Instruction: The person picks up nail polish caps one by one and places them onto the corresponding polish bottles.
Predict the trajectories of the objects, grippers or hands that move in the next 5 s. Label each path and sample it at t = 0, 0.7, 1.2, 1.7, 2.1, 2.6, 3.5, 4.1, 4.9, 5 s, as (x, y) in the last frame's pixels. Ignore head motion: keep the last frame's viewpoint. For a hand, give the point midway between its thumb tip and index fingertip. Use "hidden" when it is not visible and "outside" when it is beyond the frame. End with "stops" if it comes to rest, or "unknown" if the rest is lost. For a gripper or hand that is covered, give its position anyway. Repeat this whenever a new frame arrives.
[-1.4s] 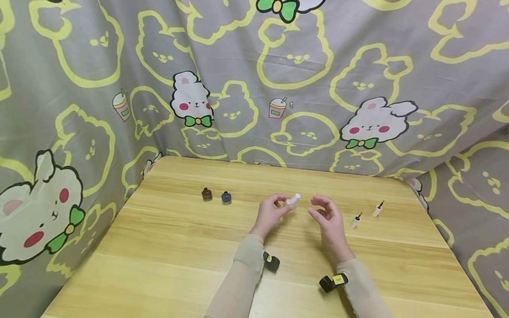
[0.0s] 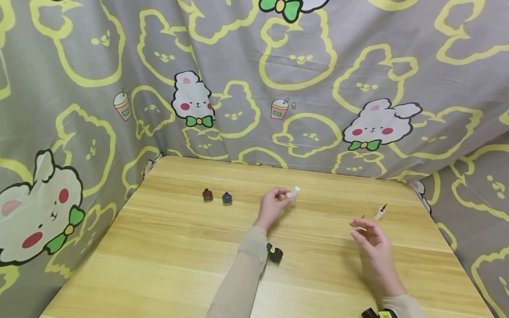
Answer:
clear nail polish bottle with white cap: (293, 193) (296, 186) stops
left hand: (294, 196) (296, 188) (297, 184) (298, 185) (297, 187) (297, 186) (287, 180) (285, 186) (267, 194) (264, 195)
right hand: (356, 229) (386, 224) (378, 223) (367, 223) (363, 223) stops

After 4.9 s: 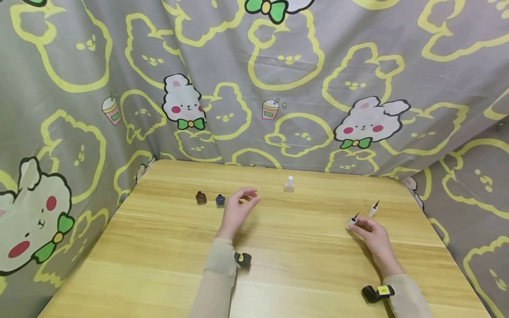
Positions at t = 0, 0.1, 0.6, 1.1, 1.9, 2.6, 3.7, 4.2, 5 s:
dark blue nail polish bottle: (220, 201) (220, 201) (220, 201) (220, 201) (220, 200) (221, 200) (232, 199) (245, 198) (265, 195)
white brush cap with blue polish: (352, 221) (352, 221) (353, 221) (353, 221) (353, 221) (353, 221) (348, 220) (338, 214) (322, 201)
left hand: (259, 195) (256, 196) (235, 195) (219, 194) (218, 198) (220, 201) (232, 200) (247, 200) (267, 197)
right hand: (353, 224) (353, 224) (353, 224) (353, 224) (352, 224) (352, 224) (348, 221) (340, 215) (322, 202)

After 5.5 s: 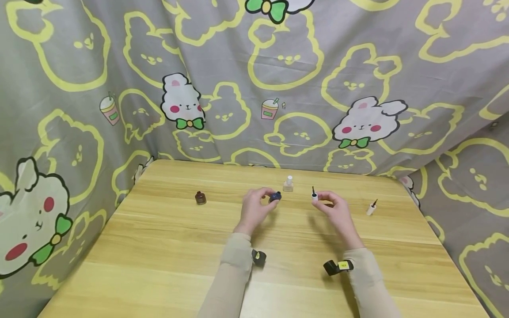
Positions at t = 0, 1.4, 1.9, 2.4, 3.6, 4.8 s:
dark blue nail polish bottle: (275, 197) (284, 201) (286, 202) (287, 202) (290, 205) (293, 208)
white brush cap with blue polish: (315, 198) (312, 202) (312, 203) (312, 203) (311, 205) (307, 204)
left hand: (278, 198) (288, 202) (290, 203) (290, 204) (294, 207) (299, 209)
right hand: (315, 199) (310, 202) (310, 202) (309, 202) (307, 205) (304, 206)

